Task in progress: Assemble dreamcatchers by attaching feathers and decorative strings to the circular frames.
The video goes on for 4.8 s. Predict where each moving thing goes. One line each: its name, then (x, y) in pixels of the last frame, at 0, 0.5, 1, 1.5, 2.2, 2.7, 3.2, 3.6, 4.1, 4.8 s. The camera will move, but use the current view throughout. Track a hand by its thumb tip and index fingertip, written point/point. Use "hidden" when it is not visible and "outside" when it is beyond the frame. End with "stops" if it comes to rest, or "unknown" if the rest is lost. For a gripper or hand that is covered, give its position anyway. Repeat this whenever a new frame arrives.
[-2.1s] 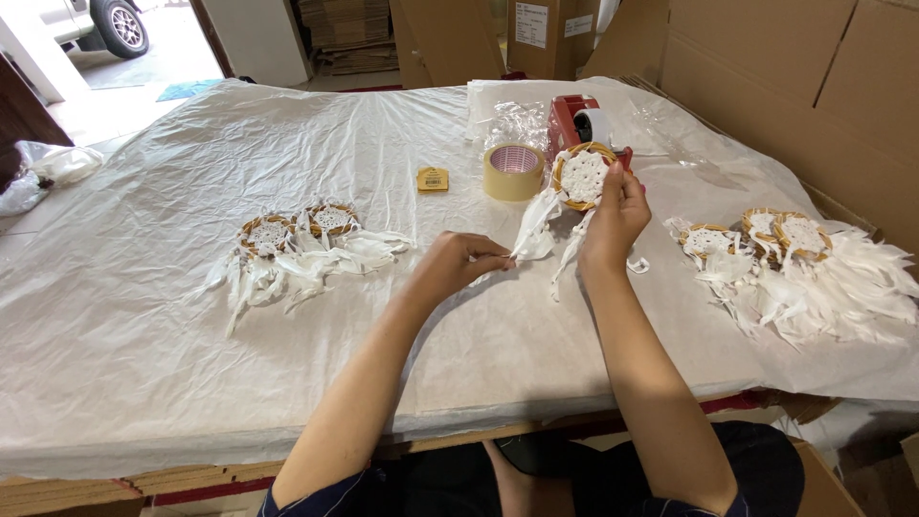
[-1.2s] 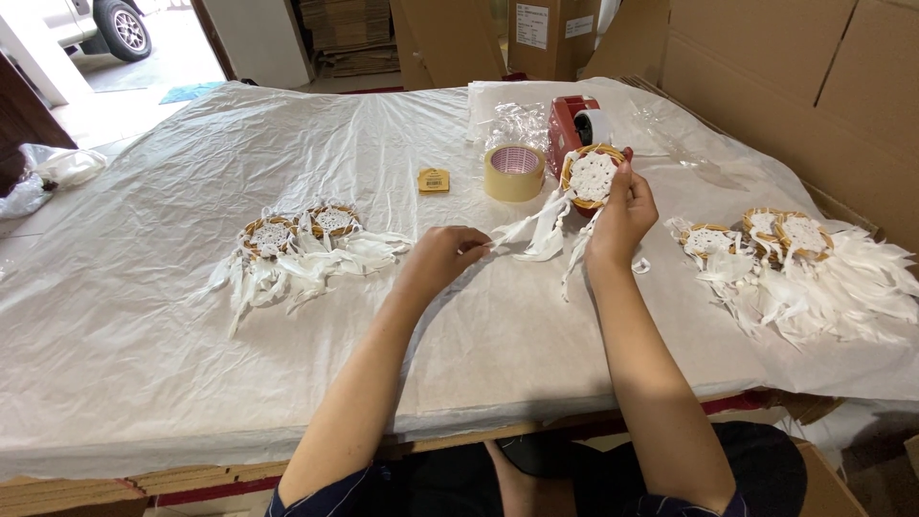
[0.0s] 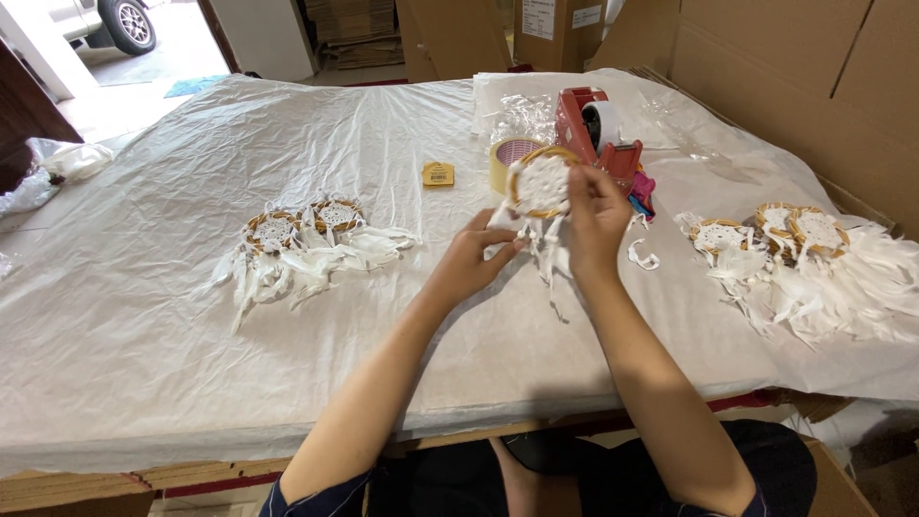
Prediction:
white feathered dreamcatcher with wicker ring: (543, 185) (576, 174) (578, 175) (555, 180) (535, 182) (593, 165) (501, 214) (454, 182) (481, 196) (449, 176)
left hand: (525, 247)/(527, 238) (512, 240)/(514, 236) (507, 253)/(508, 246) (469, 230)/(470, 226) (451, 212)/(447, 213) (443, 215)/(445, 207) (506, 229)/(494, 205) (454, 198)/(445, 202) (497, 215)/(485, 207) (462, 192)/(445, 209)
right hand: (568, 170)/(563, 169) (609, 159)/(596, 165) (611, 158)/(600, 161) (583, 163)/(575, 168) (564, 175)/(562, 176) (629, 159)/(618, 160) (515, 196)/(517, 190) (474, 234)/(472, 224) (477, 234)/(487, 222) (476, 233)/(477, 227)

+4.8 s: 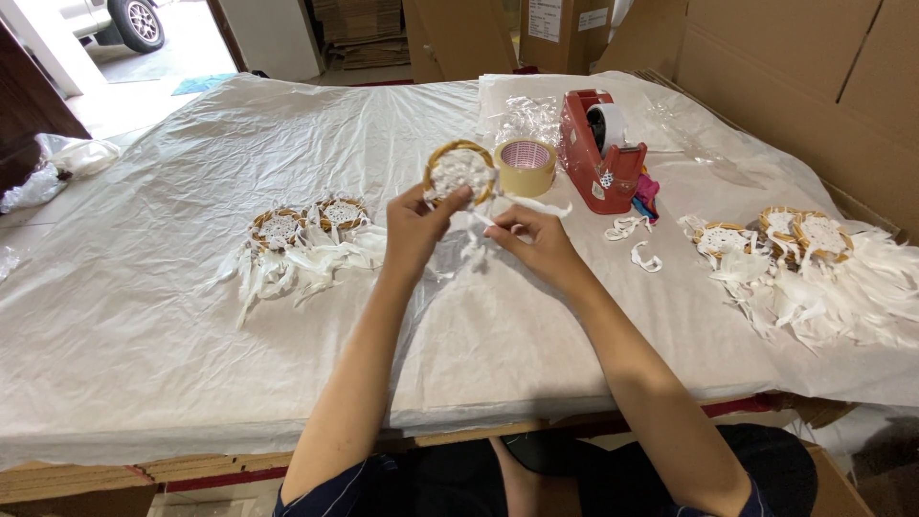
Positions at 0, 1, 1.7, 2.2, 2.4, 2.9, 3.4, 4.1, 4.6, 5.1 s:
white feathered dreamcatcher with wicker ring: (459, 175) (391, 157) (394, 158) (397, 157) (430, 163) (499, 190) (541, 167) (463, 203) (467, 209) (471, 214)
short white string: hidden hidden hidden hidden hidden hidden hidden hidden (630, 188) (608, 185)
left hand: (472, 191)/(455, 207) (405, 163)/(403, 190) (407, 166)/(402, 193) (415, 165)/(409, 189) (449, 175)/(435, 186) (490, 216)/(471, 193) (485, 210)/(472, 184) (458, 190)/(449, 183) (465, 196)/(455, 190) (469, 201)/(460, 192)
right hand: (486, 232)/(486, 226) (482, 245)/(483, 244) (498, 239)/(500, 236) (520, 230)/(508, 221) (514, 203)/(508, 194) (519, 201)/(523, 194) (567, 174)/(568, 165) (608, 238)/(619, 224) (633, 182)/(625, 189) (613, 177)/(615, 164)

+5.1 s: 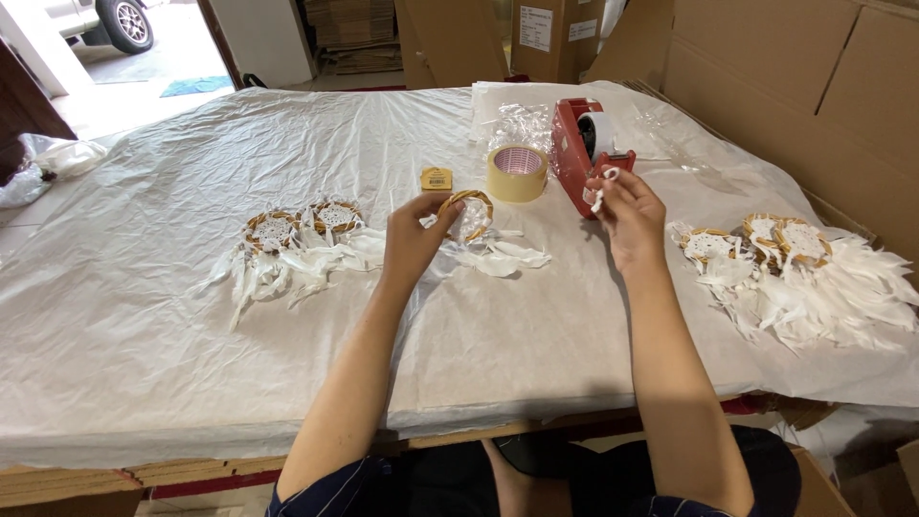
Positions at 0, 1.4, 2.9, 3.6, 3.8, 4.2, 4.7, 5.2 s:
white feathered dreamcatcher with wicker ring: (467, 218) (487, 228) (480, 204) (471, 295) (473, 292) (470, 248) stops
short white string: (600, 191) (506, 223) (514, 215) (524, 216) (533, 213) (524, 217) (523, 223) (504, 222)
left hand: (465, 205)/(456, 196) (452, 196)/(453, 197) (464, 211)/(454, 196) (465, 327)/(480, 295) (463, 326)/(476, 296) (463, 222)/(468, 221) (471, 232)/(472, 222) (465, 231)/(465, 234)
right hand: (605, 183)/(607, 171) (505, 227)/(504, 216) (511, 217)/(511, 209) (519, 210)/(516, 204) (529, 205)/(530, 198) (523, 214)/(521, 198) (523, 219)/(521, 209) (495, 220)/(492, 209)

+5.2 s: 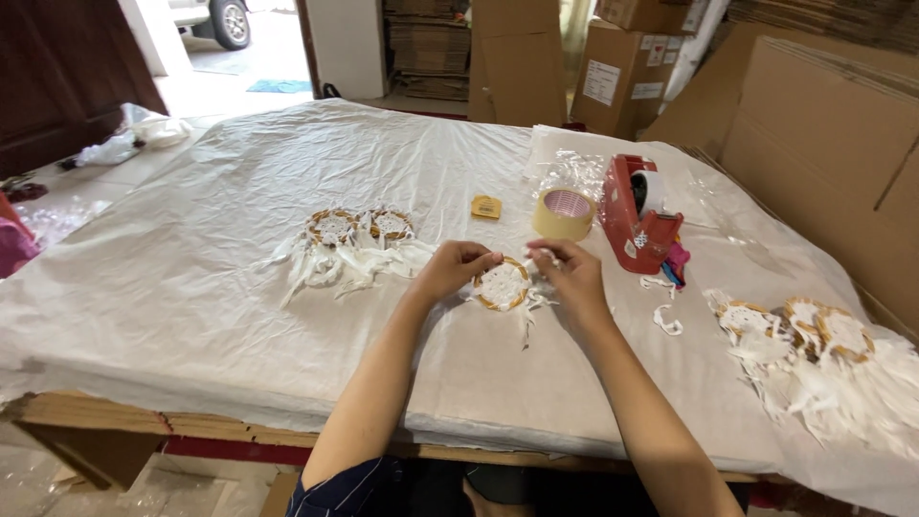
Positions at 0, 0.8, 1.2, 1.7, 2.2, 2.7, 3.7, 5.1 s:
short white string: (537, 257) (506, 255) (586, 277) (585, 276) (592, 287) hidden hidden (501, 241)
left hand: (499, 259)/(497, 262) (501, 250)/(501, 256) (502, 246)/(507, 256) (499, 260)/(514, 253) (509, 260)/(515, 255) (508, 256)/(516, 250) (505, 264)/(508, 256) (499, 241)/(504, 235)
right hand: (529, 254)/(528, 243) (508, 265)/(506, 260) (512, 266)/(511, 261) (516, 268)/(516, 263) (520, 264)/(518, 259) (517, 263)/(512, 260) (515, 266)/(517, 258) (519, 260)/(523, 253)

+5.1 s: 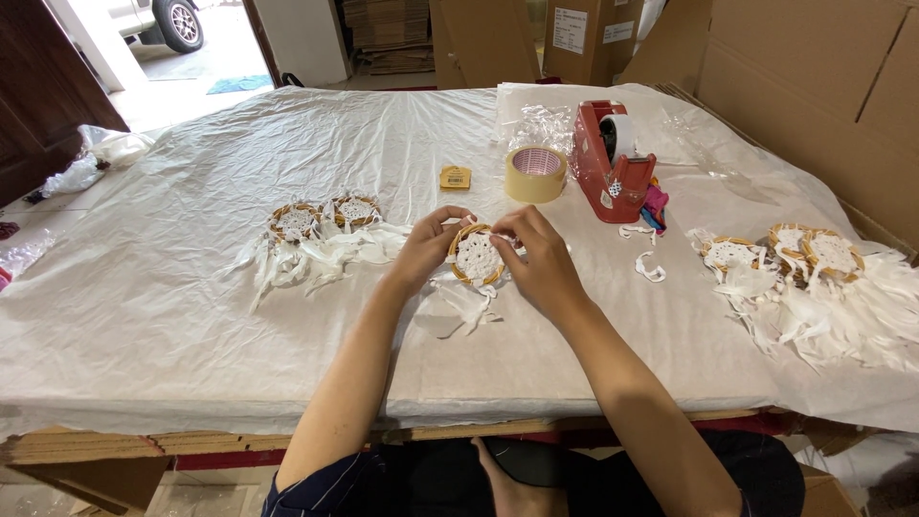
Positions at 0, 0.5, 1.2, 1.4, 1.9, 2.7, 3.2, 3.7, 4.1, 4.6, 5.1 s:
white feathered dreamcatcher with wicker ring: (477, 257) (473, 266) (471, 269) (467, 275) (511, 281) (534, 300) (495, 308) (482, 306) stops
short white string: (470, 221) (470, 227) (470, 236) (466, 239) (512, 244) (532, 258) (498, 266) (486, 267) stops
yellow paper tag: (455, 177) (455, 177) (455, 177) (455, 177) (455, 177) (493, 168) (461, 237) (419, 313) (414, 325) (411, 339) (403, 343)
left hand: (469, 221)/(475, 214) (467, 226)/(471, 217) (469, 239)/(469, 227) (467, 245)/(467, 237) (509, 249)/(516, 240) (529, 264)/(539, 255) (498, 270)/(501, 252) (489, 269)/(480, 226) (485, 267)/(478, 228) (483, 266)/(478, 249) (482, 265)/(480, 251)
right hand: (490, 239)/(493, 232) (479, 255)/(478, 237) (483, 254)/(482, 243) (479, 257)/(476, 248) (528, 202)/(523, 194) (535, 179)/(536, 175) (539, 213)/(533, 206) (509, 241)/(501, 232) (503, 243)/(489, 237) (488, 264)/(486, 249) (486, 269)/(484, 254)

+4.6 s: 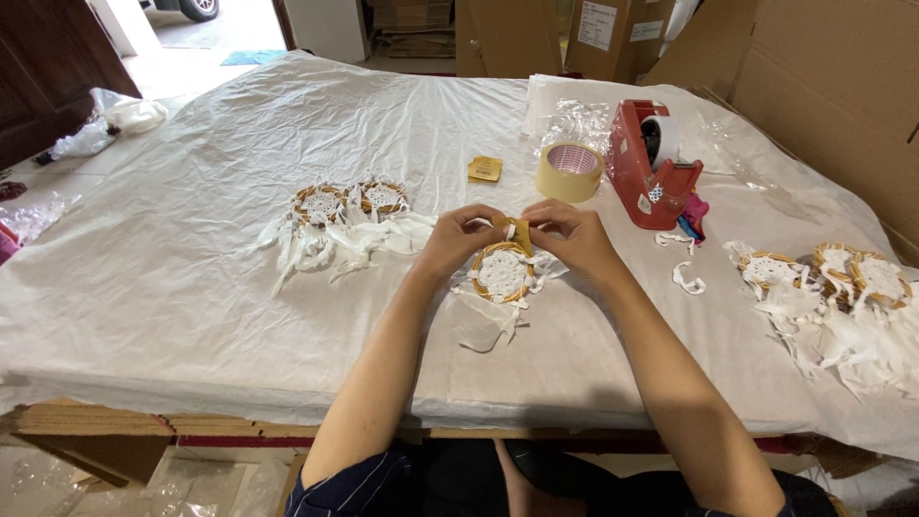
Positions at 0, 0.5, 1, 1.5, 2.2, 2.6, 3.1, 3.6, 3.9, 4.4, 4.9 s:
yellow paper tag: (521, 234) (517, 236) (508, 236) (499, 239) (518, 239) (520, 220) (535, 217) (532, 230) (526, 221) (519, 223) (530, 237)
right hand: (518, 235)/(517, 219) (517, 238)/(515, 224) (523, 225)/(519, 224) (521, 235)/(520, 223) (523, 232)/(522, 223) (517, 231)/(521, 213) (517, 226)/(526, 212) (524, 224)/(539, 205) (522, 219)/(524, 210) (516, 221)/(512, 212) (514, 222)/(516, 217)

